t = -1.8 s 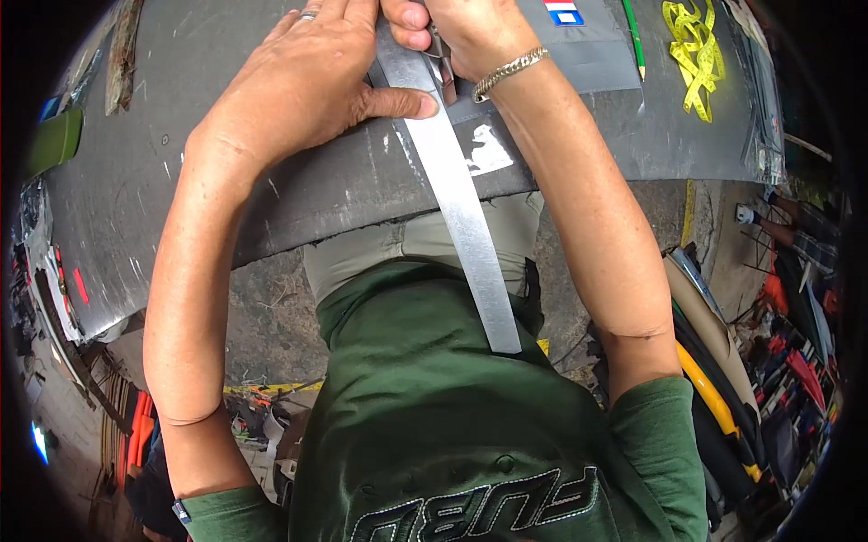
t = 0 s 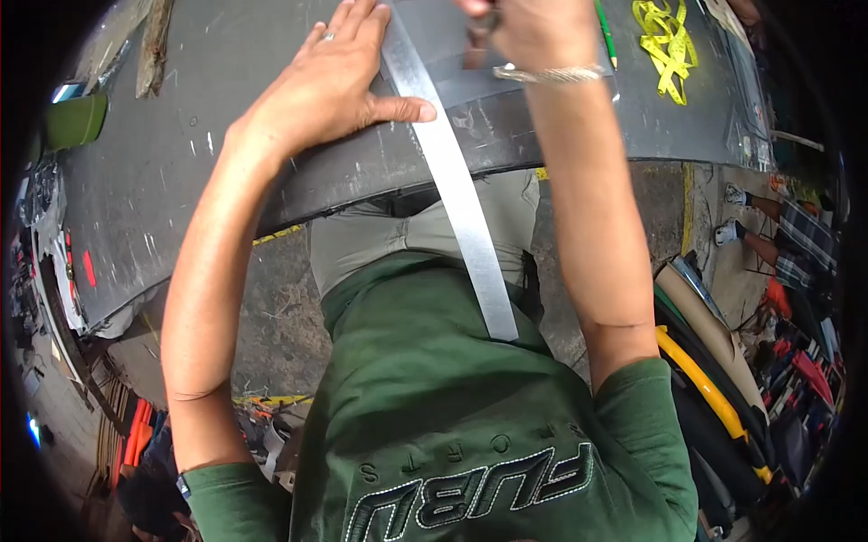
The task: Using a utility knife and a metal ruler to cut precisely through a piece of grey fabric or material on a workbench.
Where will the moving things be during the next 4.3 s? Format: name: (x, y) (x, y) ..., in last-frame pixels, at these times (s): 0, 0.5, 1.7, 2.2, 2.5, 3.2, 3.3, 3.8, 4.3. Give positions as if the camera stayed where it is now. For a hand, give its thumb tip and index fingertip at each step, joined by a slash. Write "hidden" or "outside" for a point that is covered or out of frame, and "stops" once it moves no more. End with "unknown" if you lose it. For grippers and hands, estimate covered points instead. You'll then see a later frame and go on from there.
long metal ruler: (430, 129) (430, 129) (539, 12) (644, 35) (592, 15) (368, 85) (366, 83) (376, 93) (364, 98)
grey and red utility knife: (481, 30) (638, 168) (610, 219) (628, 211) (610, 235) (472, 215) (472, 210) stops
grey fabric panel with flag patch: (454, 47) (454, 47) (442, 29) (346, 45) (411, 34) (425, 21) stops
left hand: (401, 108)/(365, 8) (414, 134)/(361, 18) (365, 89)/(351, 50) (367, 68)/(332, 32) (364, 64)/(341, 11) (333, 57)/(307, 13) (350, 80)/(321, 20) (372, 115)/(321, 16) (349, 113)/(304, 26)

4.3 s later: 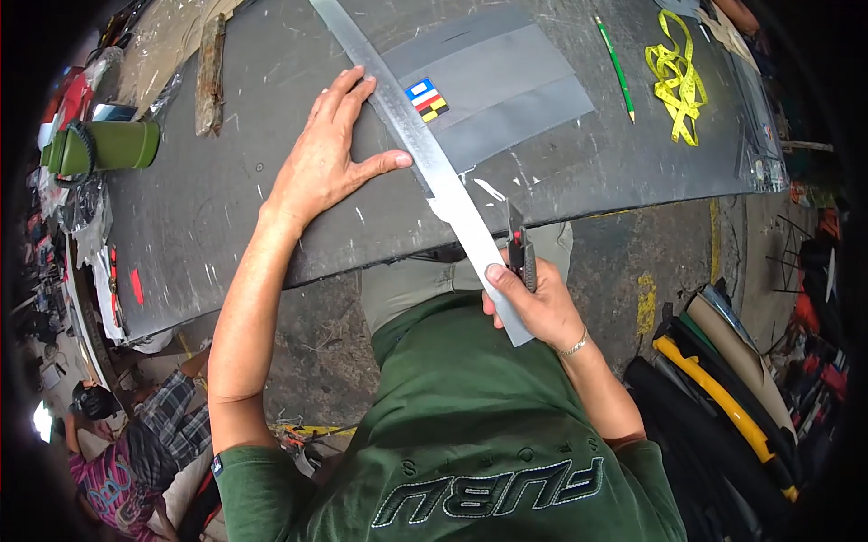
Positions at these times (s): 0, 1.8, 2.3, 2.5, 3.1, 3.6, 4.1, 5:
grey and red utility knife: (521, 253) (502, 265) (499, 274) (501, 273) (519, 266) (519, 266) (519, 267) (526, 258)
left hand: (415, 167)/(372, 82) (416, 163)/(367, 77) (418, 164)/(370, 80) (416, 166)/(370, 81) (414, 164)/(376, 76) (417, 166)/(369, 80) (419, 168)/(370, 81) (357, 105)/(349, 47)
right hand: (493, 268)/(491, 279) (480, 264)/(498, 275) (483, 275)/(493, 260) (482, 273)/(492, 260) (487, 262)/(485, 265) (486, 264)/(487, 265) (487, 264)/(492, 265) (492, 262)/(496, 261)

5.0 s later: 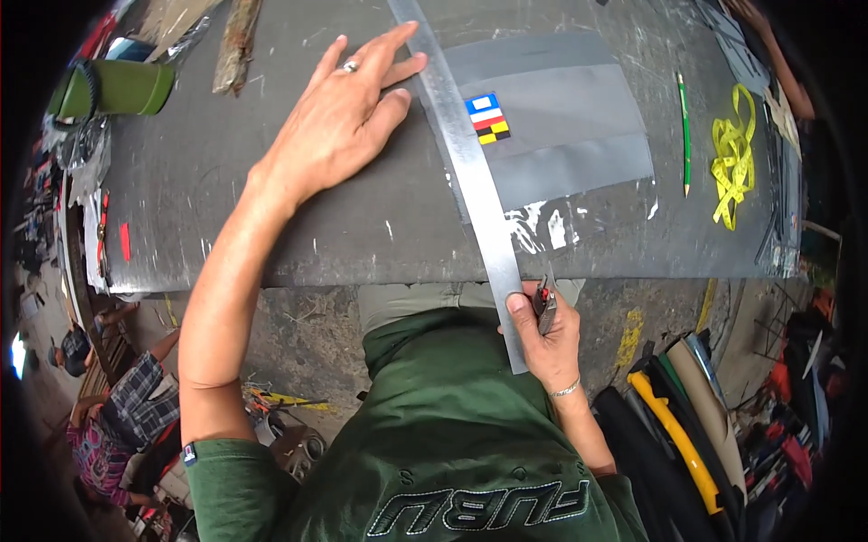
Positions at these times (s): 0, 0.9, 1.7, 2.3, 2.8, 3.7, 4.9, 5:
long metal ruler: (468, 163) (471, 164) (462, 154) (467, 172) (467, 172) (460, 131) stops
grey and red utility knife: (545, 301) (541, 290) (539, 301) (536, 299) (536, 300) (484, 113) (481, 105) (479, 103)
left hand: (409, 101)/(414, 31) (423, 80)/(429, 51) (459, 153)/(432, 75) (466, 169)/(430, 73) (463, 171)/(432, 72) (470, 173)/(443, 75) (466, 180)/(445, 79) (466, 178)/(445, 78)
right hand: (512, 299)/(513, 295) (512, 289)/(513, 281) (509, 297)/(508, 291) (507, 297)/(506, 293) (505, 305)/(513, 294) (515, 161)/(503, 92) (513, 157)/(496, 85) (511, 154)/(494, 83)

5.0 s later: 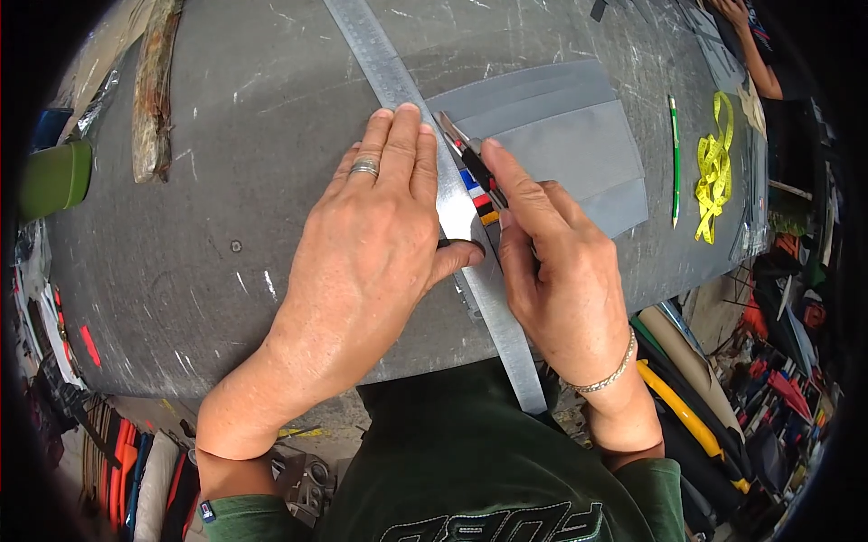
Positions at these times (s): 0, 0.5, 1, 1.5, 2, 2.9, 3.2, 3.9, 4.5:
grey and red utility knife: (477, 169) (479, 169) (545, 161) (722, 123) (430, 50) (423, 69) (427, 72) outside hidden
right hand: (517, 229)/(497, 146) (529, 225)/(495, 148) (577, 213)/(557, 140) (708, 69)/(678, 63) outside outside outside outside unknown

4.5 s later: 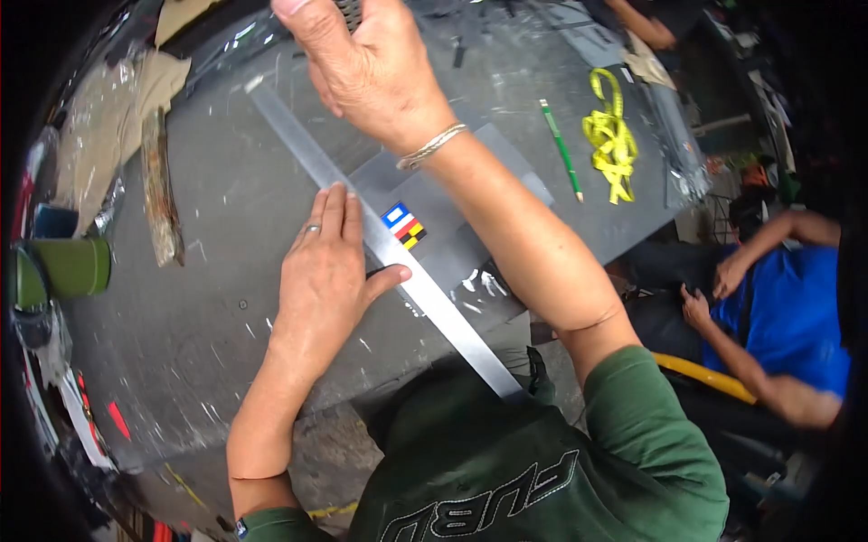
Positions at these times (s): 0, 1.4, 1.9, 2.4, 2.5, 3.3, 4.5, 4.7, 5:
long metal ruler: (388, 249) (388, 249) (388, 249) (388, 249) (388, 249) (388, 249) (388, 249) (542, 197) (533, 197)
grey and red utility knife: (349, 11) (545, 149) (521, 136) (521, 136) (521, 136) (521, 136) (617, 242) (582, 281) (592, 307)
grey fabric panel with flag patch: (441, 217) (363, 255) (364, 285) (375, 293) (376, 295) (368, 303) (372, 231) (383, 233) (411, 232)
left hand: (400, 273)/(349, 200) (325, 233)/(274, 185) (336, 215)/(326, 173) (360, 222)/(368, 182) (364, 223)/(371, 181) (349, 233)/(350, 196) (349, 261)/(331, 216) (381, 245)/(357, 186) (405, 245)/(378, 189)
right hand: (292, 26)/(299, 9) (535, 157)/(556, 136) (382, 226)/(391, 189) (376, 227)/(385, 203) (379, 227)/(388, 202) (604, 78)/(598, 78) (594, 256)/(603, 235) (570, 292)/(599, 270) (574, 311)/(588, 272)

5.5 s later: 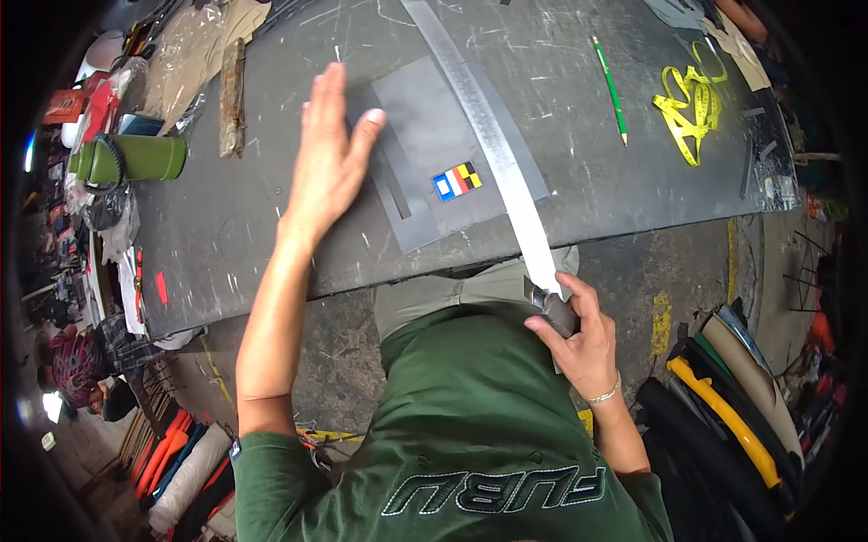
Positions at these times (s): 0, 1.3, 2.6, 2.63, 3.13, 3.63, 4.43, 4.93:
long metal ruler: (494, 146) (498, 159) stops
grey and red utility knife: (553, 310) (574, 273) (575, 261) (575, 262) (578, 257) stops
left hand: (390, 116)/(345, 67) (477, 145)/(445, 72) (480, 148)/(443, 70) stops
right hand: (543, 315)/(567, 272) (546, 284)/(538, 270) (549, 265)/(541, 261) (549, 265)/(541, 261) (548, 260)/(540, 265) stops

